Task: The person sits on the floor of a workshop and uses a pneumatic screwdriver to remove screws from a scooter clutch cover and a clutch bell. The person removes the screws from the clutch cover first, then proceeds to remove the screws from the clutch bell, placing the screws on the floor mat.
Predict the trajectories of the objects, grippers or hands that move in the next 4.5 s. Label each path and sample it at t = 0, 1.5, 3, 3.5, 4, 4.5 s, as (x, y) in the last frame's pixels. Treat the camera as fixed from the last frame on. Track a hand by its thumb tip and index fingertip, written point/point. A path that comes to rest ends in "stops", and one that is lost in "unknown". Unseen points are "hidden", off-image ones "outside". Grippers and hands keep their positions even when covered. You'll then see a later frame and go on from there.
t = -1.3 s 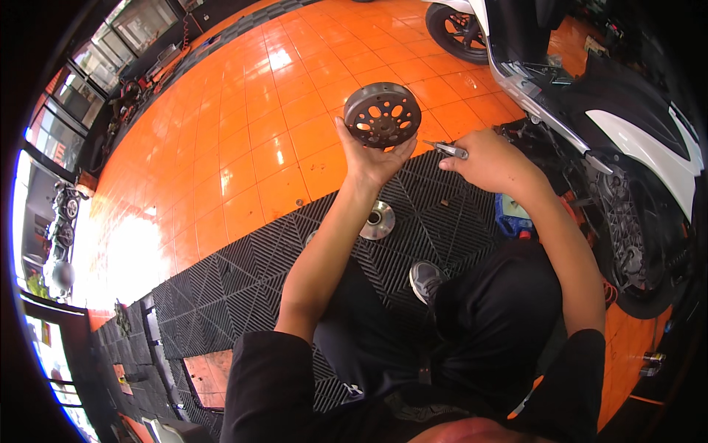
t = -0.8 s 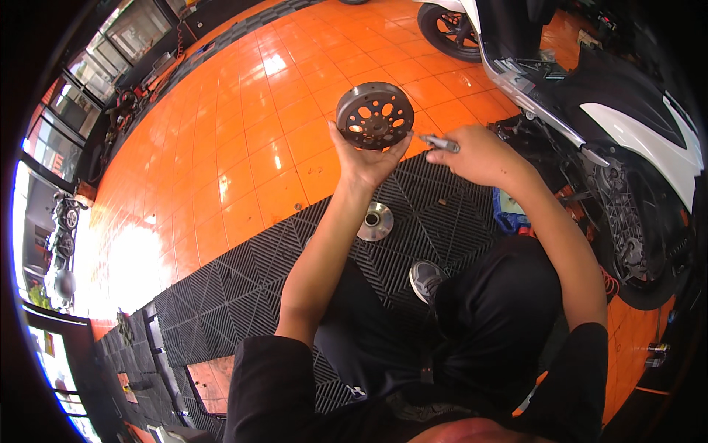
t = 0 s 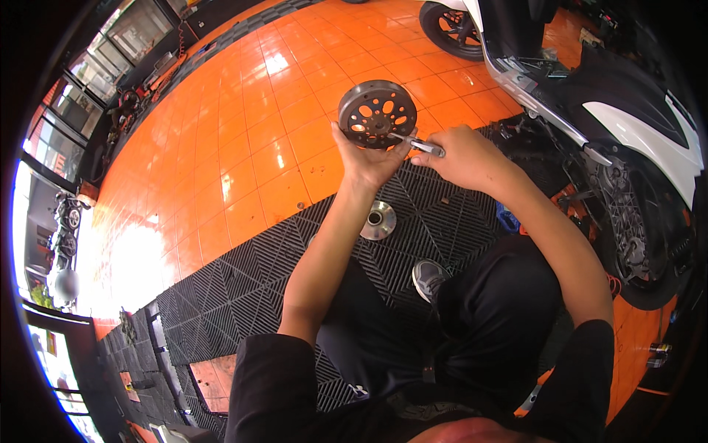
silver pneumatic air gun: (425, 146) (412, 144) (430, 155) (424, 159) (408, 149) (410, 160)
right hand: (418, 168)/(435, 164) (402, 161)/(418, 153) (424, 163)/(445, 163) (416, 165)/(434, 164) (401, 172)/(413, 164) (404, 172)/(415, 164)

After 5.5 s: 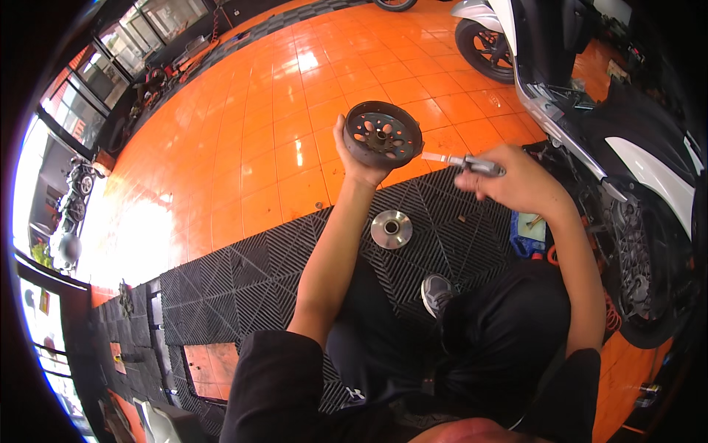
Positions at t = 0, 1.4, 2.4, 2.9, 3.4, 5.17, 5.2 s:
round perforated metal clutch bell: (383, 134) (412, 153) (425, 173) (427, 178) hidden outside outside
silver pneumatic air gun: (478, 165) (516, 161) (471, 138) (479, 249) (473, 352) stops
left hand: (345, 116)/(387, 112) (375, 120)/(426, 114) (416, 138)/(425, 151) (419, 163)/(423, 169) (431, 181)/(433, 185) (339, 261)/(340, 258) (337, 262)/(338, 259)
right hand: (466, 183)/(480, 187) (505, 173)/(509, 186) (471, 168)/(480, 155) (494, 273)/(501, 256) (487, 363)/(493, 347) outside outside

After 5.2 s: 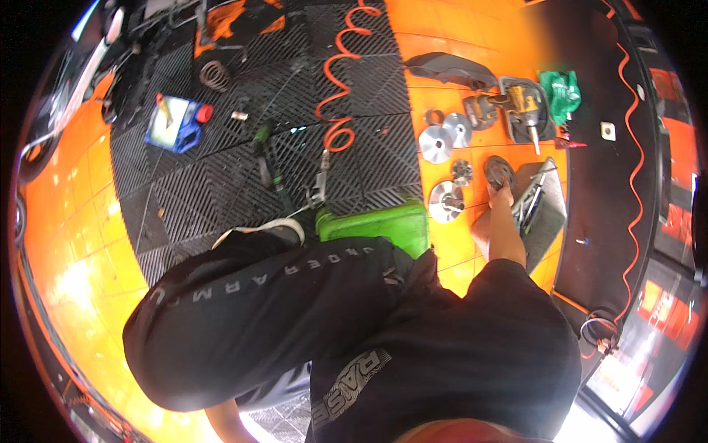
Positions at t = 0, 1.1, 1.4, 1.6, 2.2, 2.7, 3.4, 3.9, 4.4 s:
round perforated metal clutch bell: (499, 172) (430, 163) (382, 160) (382, 160) hidden hidden hidden hidden hidden
silver pneumatic air gun: (319, 190) (352, 184) (371, 114) (353, 63) (260, 171) (252, 159) (252, 158) (249, 156) (249, 169)
small cylindrical metal sleeve: (239, 115) (247, 114) (249, 114) (231, 144) (169, 172) (165, 177) (169, 186) (168, 192) (158, 186)
left hand: (209, 363)/(208, 358) (253, 124)/(257, 110) (248, 120)/(246, 108) (227, 139)/(231, 132) (155, 169)/(161, 156) (153, 169)/(161, 155) (150, 168)/(181, 158) (151, 171)/(189, 163) (139, 177)/(151, 175)
right hand: (505, 178)/(497, 179) (356, 176)/(339, 167) (357, 135)/(358, 96) (337, 82)/(327, 43) (252, 173)/(236, 165) (235, 178)/(231, 171) (231, 180)/(231, 170) (227, 179)/(222, 174) (228, 184)/(223, 174)

